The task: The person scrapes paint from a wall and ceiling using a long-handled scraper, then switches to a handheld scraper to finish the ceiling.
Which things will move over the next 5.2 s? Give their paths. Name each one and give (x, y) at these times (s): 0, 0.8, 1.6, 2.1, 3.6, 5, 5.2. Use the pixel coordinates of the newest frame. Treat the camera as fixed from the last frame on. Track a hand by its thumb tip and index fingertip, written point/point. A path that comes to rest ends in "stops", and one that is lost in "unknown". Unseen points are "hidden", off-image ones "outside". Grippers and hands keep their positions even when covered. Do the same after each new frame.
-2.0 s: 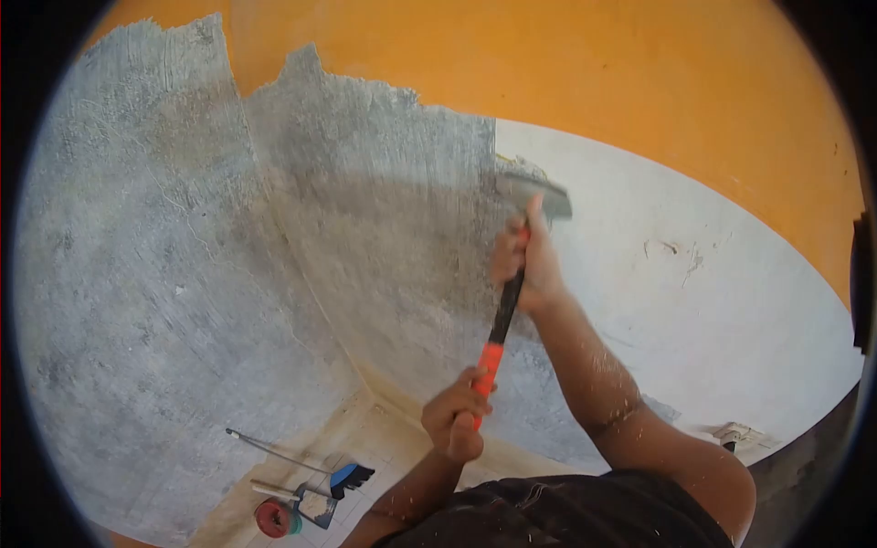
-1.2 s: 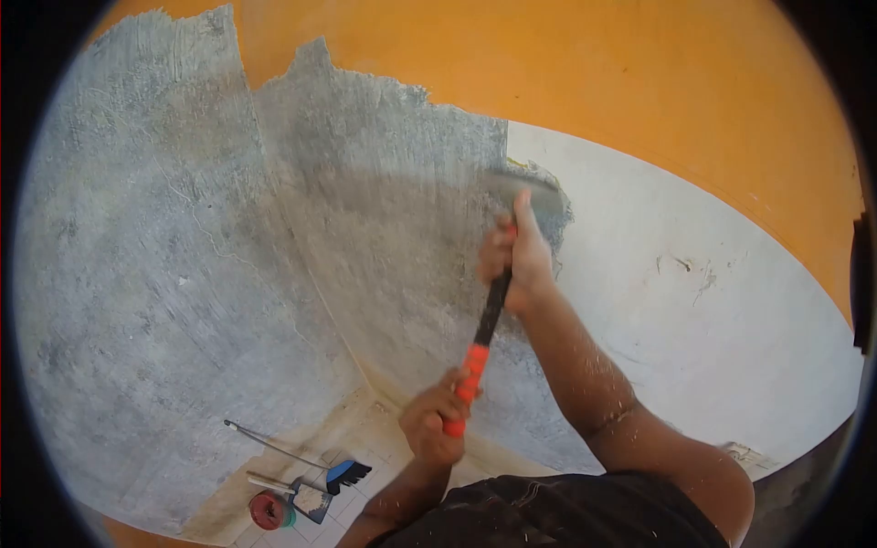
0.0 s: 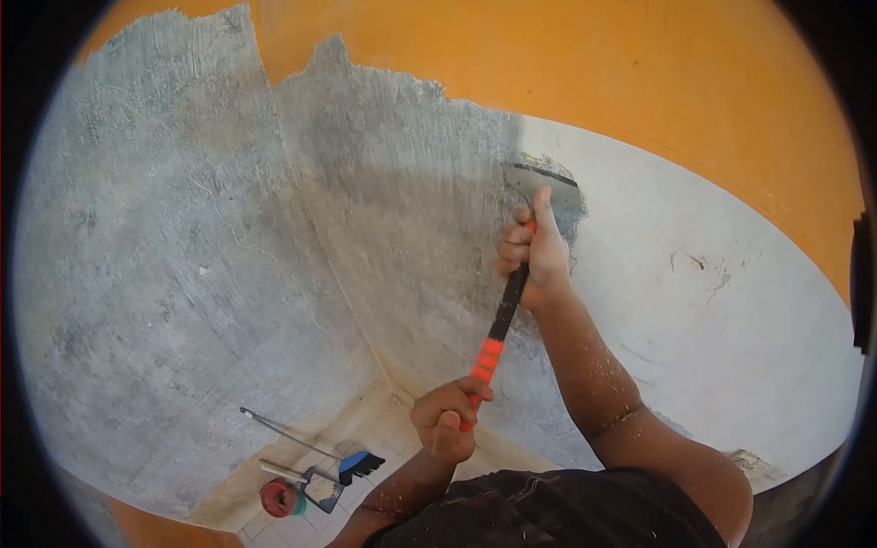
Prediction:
long scraper with orange and black handle: (513, 292) (503, 309) (490, 326) (490, 280) (478, 263) (468, 224) (478, 244)
left hand: (445, 417)/(469, 414) (441, 410)/(456, 420) (452, 415)/(436, 391) (445, 380)/(427, 354) (430, 361)/(409, 338) (417, 323)/(392, 298) (432, 333)/(409, 310)
right hand: (548, 182)/(526, 213) (547, 192)/(526, 223) (563, 230)/(515, 260) (572, 203)/(516, 205) (518, 181)/(518, 219) (509, 151)/(511, 181) (513, 165)/(517, 199)

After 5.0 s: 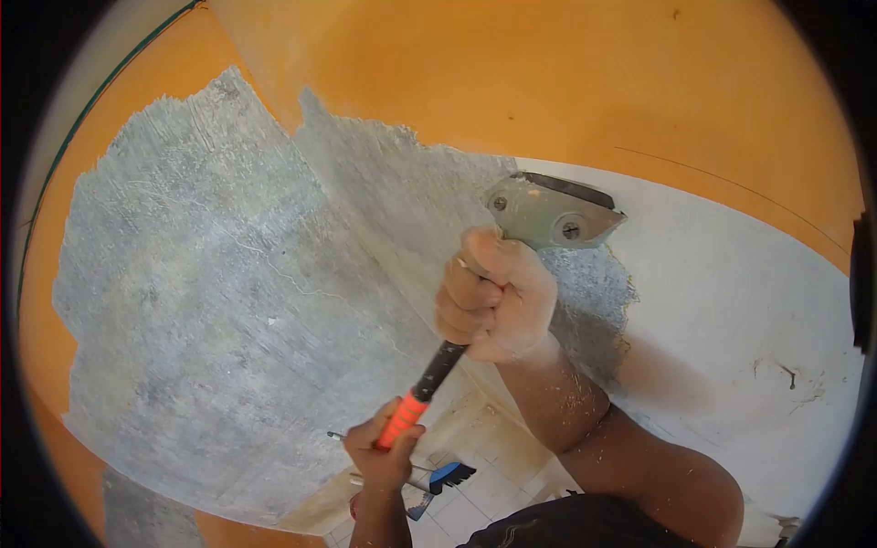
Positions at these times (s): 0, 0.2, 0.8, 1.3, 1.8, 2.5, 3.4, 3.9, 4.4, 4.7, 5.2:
long scraper with orange and black handle: (466, 332) (486, 349) (471, 338) (471, 335) (460, 337) (487, 365) (508, 380) (474, 339) (494, 372) (485, 357) (485, 349)
left hand: (429, 428)/(404, 400) (451, 433)/(427, 407) (435, 426)/(409, 399) (435, 421)/(415, 396) (417, 426)/(395, 397) (450, 444)/(423, 417) (467, 450)/(449, 427) (442, 434)/(425, 410) (455, 445)/(434, 420) (437, 437)/(418, 415) (451, 429)/(430, 406)
right hand: (488, 243)/(502, 286) (502, 260)/(519, 305) (494, 242)/(511, 289) (491, 236)/(508, 283) (492, 239)/(507, 292) (532, 284)/(543, 328) (532, 298)/(546, 341) (502, 243)/(526, 302) (517, 277)/(535, 318) (514, 268)/(531, 309) (505, 274)/(525, 308)

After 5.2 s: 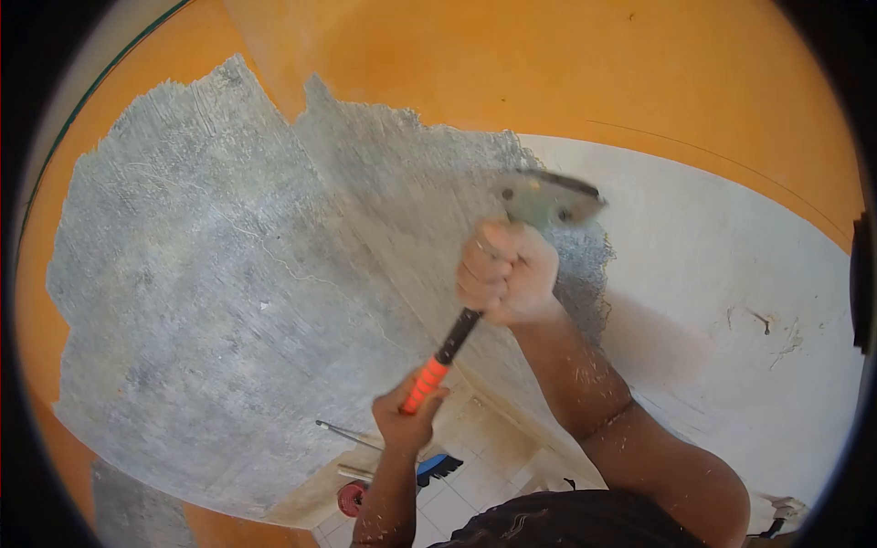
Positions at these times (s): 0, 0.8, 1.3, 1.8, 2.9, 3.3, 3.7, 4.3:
long scraper with orange and black handle: (478, 303) (468, 284) (473, 287) (481, 299) (472, 280) (477, 288) (491, 311) (495, 286)
left hand: (444, 390)/(425, 367) (434, 377)/(416, 354) (436, 377)/(419, 354) (439, 382)/(422, 359) (440, 378)/(423, 357) (439, 381)/(422, 360) (454, 392)/(440, 371) (479, 391)/(466, 365)
right hand: (497, 225)/(514, 258) (496, 205)/(513, 247) (501, 206)/(517, 245) (505, 206)/(519, 251) (498, 200)/(517, 239) (496, 198)/(515, 239) (509, 215)/(527, 259) (500, 191)/(517, 226)

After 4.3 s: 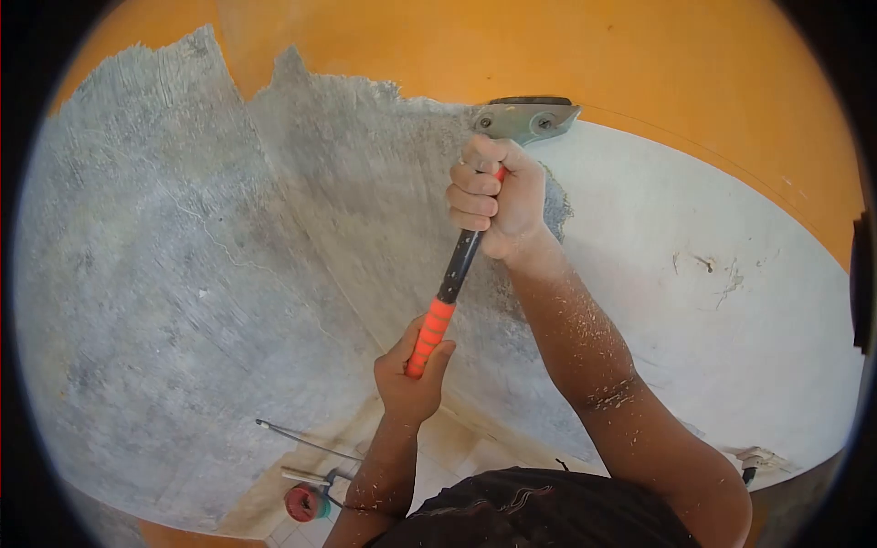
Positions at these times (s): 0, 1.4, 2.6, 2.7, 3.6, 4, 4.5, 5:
long scraper with orange and black handle: (471, 236) (534, 240) (514, 427) (516, 431) (586, 444) (587, 439) (590, 435) (585, 441)
left hand: (451, 346)/(436, 322) (589, 404)/(592, 358) (479, 474)/(477, 474) (492, 475)/(483, 478) (559, 485)/(542, 489) (558, 483)/(544, 486) (562, 484)/(547, 486) (555, 491)/(542, 493)
right hand: (484, 148)/(499, 177) (480, 123)/(492, 153) (535, 387)/(527, 398) (536, 391)/(530, 406) (610, 402)/(611, 421) (611, 396)/(614, 416) (611, 393)/(615, 413) (604, 399)/(610, 419)

